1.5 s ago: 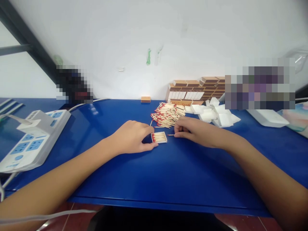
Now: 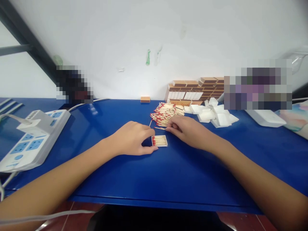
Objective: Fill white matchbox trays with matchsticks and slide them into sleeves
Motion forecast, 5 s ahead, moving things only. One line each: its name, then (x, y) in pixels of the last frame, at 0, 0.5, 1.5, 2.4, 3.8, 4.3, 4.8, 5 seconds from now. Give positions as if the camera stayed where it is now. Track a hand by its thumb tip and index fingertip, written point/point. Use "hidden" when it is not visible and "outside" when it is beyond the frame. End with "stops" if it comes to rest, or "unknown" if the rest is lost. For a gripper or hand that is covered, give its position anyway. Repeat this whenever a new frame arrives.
white matchbox tray: (159, 141) (160, 141) (156, 138) (153, 140) (155, 135) (160, 134) (159, 129) (159, 128)
red-tipped matchstick: (151, 123) (151, 123) (151, 123) hidden (156, 132) hidden hidden hidden
left hand: (157, 147)/(152, 140) (157, 147)/(152, 140) (153, 144)/(146, 138) (150, 147)/(142, 141) (152, 141)/(146, 136) (156, 141)/(153, 135) (156, 136)/(153, 128) (156, 134)/(153, 127)
right hand: (170, 129)/(174, 132) (166, 127)/(169, 129) (163, 133)/(164, 135) (157, 126)/(151, 126) (160, 132)/(163, 134) (198, 95)/(198, 98) (194, 109)/(202, 110) (196, 102)/(201, 105)

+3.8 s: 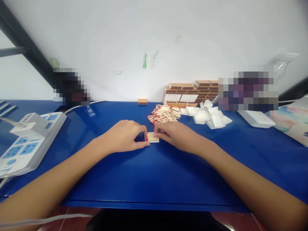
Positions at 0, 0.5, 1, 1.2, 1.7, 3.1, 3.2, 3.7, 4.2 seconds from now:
white matchbox tray: (152, 137) (157, 136) (156, 131) (155, 130) (155, 127) (157, 124) (157, 124) (155, 126) (154, 128)
orange-brown matchbox sleeve: hidden hidden hidden hidden (214, 83) (171, 118) (171, 119) (169, 120) (166, 123)
left hand: (149, 143)/(143, 138) (153, 143)/(150, 137) (153, 138)/(150, 130) (152, 136)/(150, 129) (152, 134)/(150, 126) (154, 134)/(151, 122) (154, 134)/(151, 122) (154, 135)/(150, 125) (152, 135)/(150, 126)
right hand: (157, 134)/(159, 136) (193, 98)/(193, 101) (189, 112)/(197, 113) (191, 105)/(196, 107) (212, 82)/(218, 81) (177, 115)/(180, 126) (177, 116)/(180, 127) (176, 117)/(181, 129) (172, 122)/(175, 132)

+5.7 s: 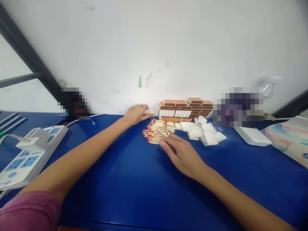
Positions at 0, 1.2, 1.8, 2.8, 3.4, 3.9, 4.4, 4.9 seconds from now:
white matchbox tray: (188, 126) (186, 127) (161, 145) (150, 159) stops
left hand: (148, 117)/(147, 111) (137, 123)/(135, 122) (145, 157)/(146, 140) (147, 167)/(148, 156) (146, 163)/(147, 154) stops
right hand: (162, 143)/(165, 152) (183, 130)/(184, 130) (170, 149)/(168, 152) (230, 116)/(240, 104) (223, 122)/(229, 126) (241, 117)/(242, 118) (241, 115)/(238, 119) (239, 116)/(234, 119)

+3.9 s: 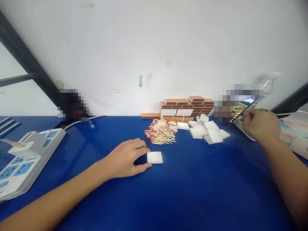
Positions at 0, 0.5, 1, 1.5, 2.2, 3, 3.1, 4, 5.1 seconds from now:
right hand: (244, 113)/(244, 115) (244, 112)/(240, 116) (241, 113)/(236, 115) (241, 113)/(237, 115) (227, 113)/(235, 114) (199, 119)/(199, 122) (182, 132)/(183, 134) (173, 129)/(176, 129) (174, 132)/(174, 134)

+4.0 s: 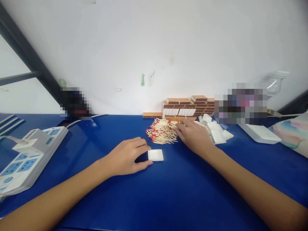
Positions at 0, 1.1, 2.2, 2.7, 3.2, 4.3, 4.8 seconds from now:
small bunch of matchsticks: (175, 126) (175, 129) (158, 157) stops
right hand: (175, 129)/(178, 129) (176, 132)/(176, 134) (162, 157)/(162, 159) (163, 158)/(162, 159) (160, 158)/(161, 163) (175, 134)/(179, 136) (176, 134)/(179, 138)

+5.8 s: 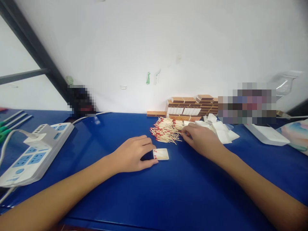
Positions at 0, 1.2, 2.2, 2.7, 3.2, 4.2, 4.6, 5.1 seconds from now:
small bunch of matchsticks: (180, 133) (177, 136) (165, 147) (164, 148) (161, 148) (159, 149) stops
left hand: (158, 161)/(157, 151) (156, 156)/(155, 147) (156, 155)/(155, 147) (156, 156)/(156, 148) stops
right hand: (183, 133)/(186, 137) (180, 136)/(181, 139) (172, 146)/(174, 147) (172, 148)/(173, 149) (168, 148)/(168, 150) (167, 150)/(163, 153) (166, 148)/(161, 151) (166, 148)/(165, 152)

